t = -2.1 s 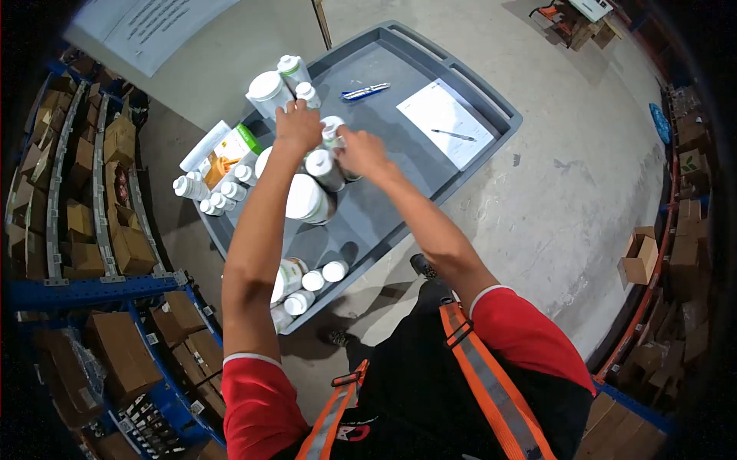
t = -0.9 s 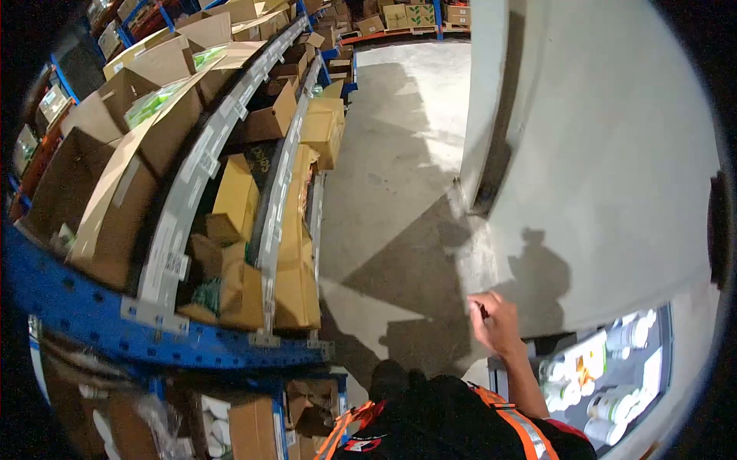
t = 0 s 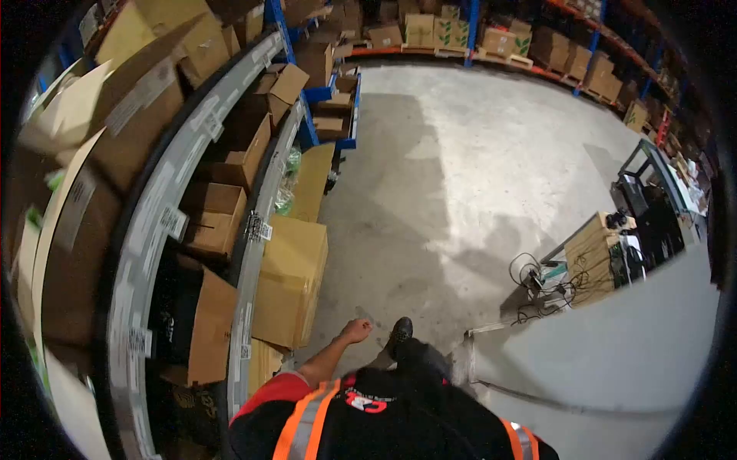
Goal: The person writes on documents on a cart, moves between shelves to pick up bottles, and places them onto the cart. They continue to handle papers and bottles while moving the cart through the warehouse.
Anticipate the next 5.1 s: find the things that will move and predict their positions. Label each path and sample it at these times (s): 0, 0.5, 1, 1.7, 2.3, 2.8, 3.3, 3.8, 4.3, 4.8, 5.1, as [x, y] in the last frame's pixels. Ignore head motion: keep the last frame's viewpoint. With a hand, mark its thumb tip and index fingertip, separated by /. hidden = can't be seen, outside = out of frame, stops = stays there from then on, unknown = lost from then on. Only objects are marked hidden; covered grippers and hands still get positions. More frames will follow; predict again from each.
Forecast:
small white bottle with green label: hidden hidden hidden hidden [352, 69] [474, 47] [554, 89] [634, 152] [685, 225] [695, 325] hidden
left hand: [372, 325]/[369, 325] [343, 224]/[341, 231] [383, 82]/[383, 84] [352, 78]/[351, 77] [355, 69]/[353, 67] [472, 46]/[476, 50] [551, 84]/[557, 92] [629, 148]/[636, 156] [683, 221]/[684, 230] [694, 319]/[696, 329] unknown
right hand: [452, 385]/[456, 387] [427, 127]/[428, 133] [444, 149]/[446, 152] [389, 54]/[389, 56] [406, 60]/[407, 63] [476, 45]/[481, 49] [561, 90]/[559, 95] [639, 156]/[639, 160] [689, 227]/[688, 230] [697, 326]/[695, 332] unknown

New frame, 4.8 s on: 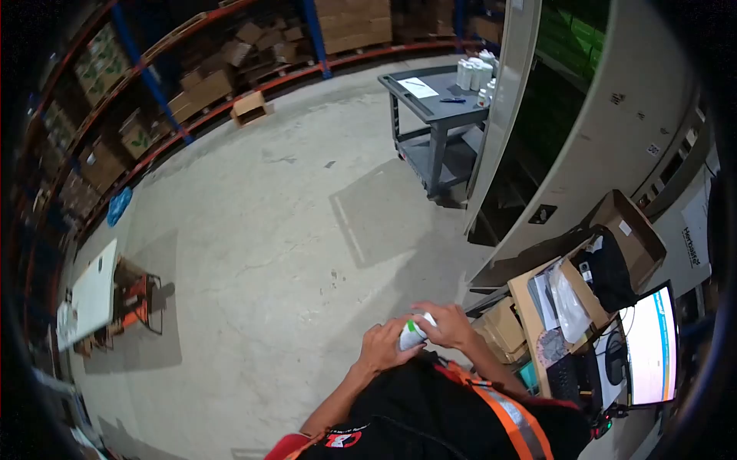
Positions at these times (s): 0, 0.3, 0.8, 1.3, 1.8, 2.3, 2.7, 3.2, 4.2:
small white bottle with green label: [416, 331] [333, 203] [362, 74] [410, 62] [413, 63] [456, 70] [464, 72] [466, 76] [467, 77]
left hand: [421, 348]/[412, 318] [340, 217]/[337, 200] [352, 81]/[360, 69] [360, 62]/[362, 60] [393, 42]/[398, 40] [426, 49]/[433, 47] [452, 62]/[458, 66] [462, 78]/[477, 77] [422, 82]/[420, 82]
right hand: [414, 322]/[416, 307] [330, 203]/[325, 179] [355, 74]/[367, 67] [405, 61]/[414, 59] [410, 61]/[417, 63] [453, 70]/[459, 69] [454, 71]/[459, 72] [461, 78]/[463, 85] [391, 83]/[387, 85]

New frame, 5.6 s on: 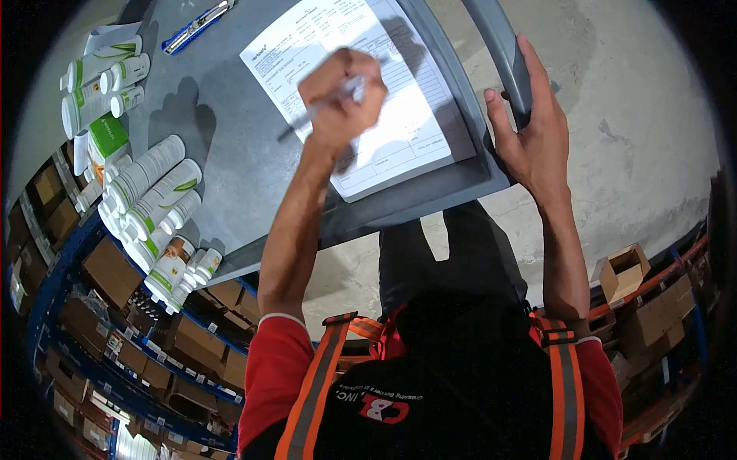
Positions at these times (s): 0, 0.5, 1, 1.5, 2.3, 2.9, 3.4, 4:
ballpoint pen: [328, 101] [354, 135] [352, 132] [309, 141] [323, 118] [329, 111] [323, 115] [281, 105]
printed paper sheet: [351, 92] [351, 92] [351, 92] [351, 92] [344, 91] [342, 93] [334, 96] [320, 109]
left hand: [375, 70]/[380, 65] [396, 117]/[398, 114] [396, 109]/[398, 105] [300, 127]/[281, 106] [328, 125]/[282, 96] [323, 126]/[292, 99] [311, 123]/[273, 100] [258, 96]/[233, 90]
right hand: [489, 96]/[518, 43] [490, 96]/[517, 45] [492, 96]/[519, 46] [329, 51]/[285, 11] [331, 53]/[273, 14] [307, 60]/[253, 30] [311, 56]/[258, 29] [276, 61]/[252, 32]

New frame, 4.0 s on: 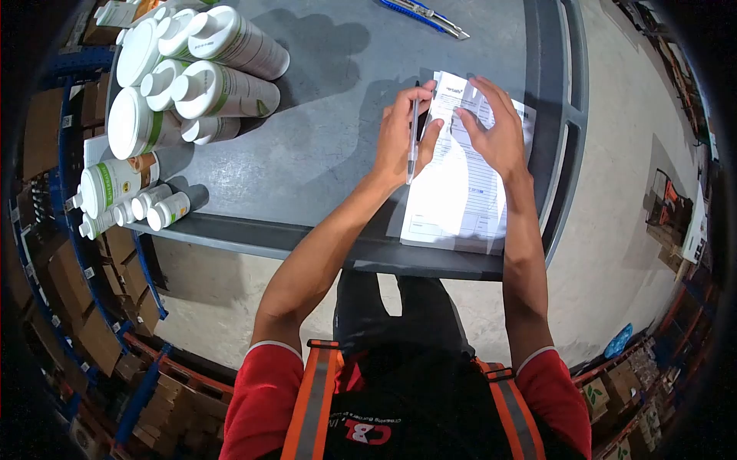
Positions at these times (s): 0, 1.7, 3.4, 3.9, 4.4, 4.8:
ballpoint pen: [413, 132] [429, 165] hidden hidden [458, 198] [340, 220]
printed paper sheet: [458, 168] [469, 60] hidden hidden [481, 61] [439, 203]
left hand: [442, 122]/[428, 97] [474, 135]/[481, 116] unknown
right hand: [462, 112]/[473, 81] [565, 70]/[567, 65] unknown

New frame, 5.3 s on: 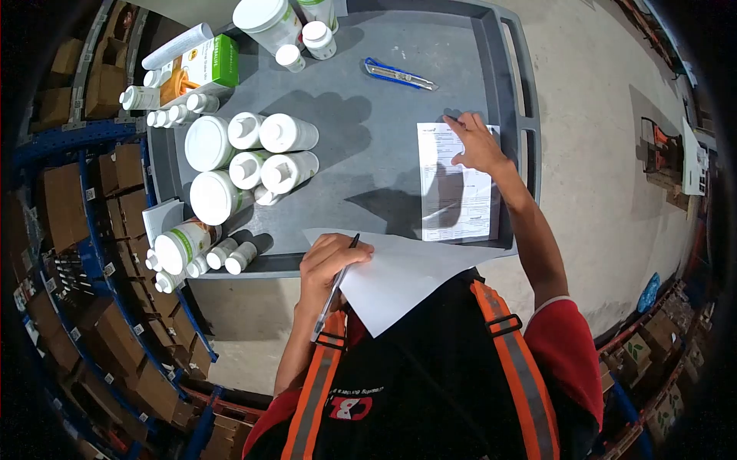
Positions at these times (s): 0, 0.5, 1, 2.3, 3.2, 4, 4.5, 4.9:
ballpoint pen: [335, 287] [307, 261] [317, 259] [439, 214] [481, 294] [126, 234] [170, 176] [180, 197]
printed paper sheet: [397, 271] [375, 240] [383, 242] [543, 210] [553, 301] [153, 192] [196, 163] [222, 185]
printed paper sheet: [456, 182] [458, 174] [456, 175] [532, 210] [543, 306] [154, 201] [198, 170] [223, 191]
left hand: [372, 269]/[366, 258] [348, 242]/[339, 229] [360, 247]/[351, 230] [487, 194]/[467, 191] [527, 294]/[508, 263] [134, 214]/[111, 202] [173, 176]/[166, 151] [188, 198]/[182, 174]
right hand: [457, 161]/[448, 120] [418, 143]/[442, 122] [422, 143]/[435, 123] [559, 202]/[547, 182] [539, 301]/[600, 269] [229, 225]/[202, 187] [255, 232]/[217, 204] [258, 241]/[223, 216]

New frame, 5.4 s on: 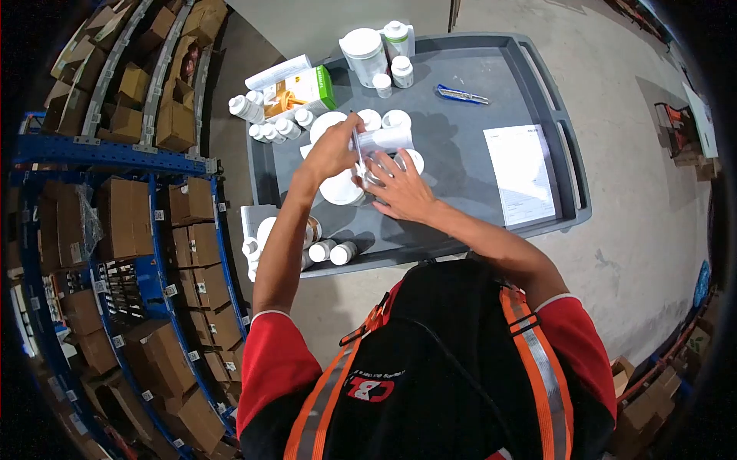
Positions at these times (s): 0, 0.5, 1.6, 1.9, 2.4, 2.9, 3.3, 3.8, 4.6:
small white bottle with green label: [387, 190] [387, 190] [387, 190] [387, 190] [387, 190] [378, 179] [383, 176] [398, 173] [398, 173]
ballpoint pen: [358, 154] [351, 159] [518, 231] [517, 228] [395, 231] [384, 196] [383, 202] [467, 252] [522, 233]
printed paper sheet: [378, 141] [355, 140] stops
printed paper sheet: [378, 141] [355, 140] stops
bunch of white tubs and tall bottles: [363, 155] [363, 155] [363, 155] [363, 155] [363, 155] [355, 148] [356, 143] [373, 142] [373, 142]
left hand: [358, 154]/[359, 128] [357, 144]/[348, 130] [520, 219]/[511, 208] [518, 216]/[510, 212] [402, 213]/[379, 224] [396, 180]/[353, 193] [391, 185]/[350, 191] [468, 231]/[456, 231] [525, 219]/[514, 208]
right hand: [377, 205]/[360, 181] [456, 200]/[451, 189] [517, 139]/[508, 123] [513, 138]/[508, 122] [457, 177]/[448, 125] [398, 179]/[401, 119] [403, 177]/[405, 120] [541, 193]/[538, 177] [511, 141]/[509, 121]

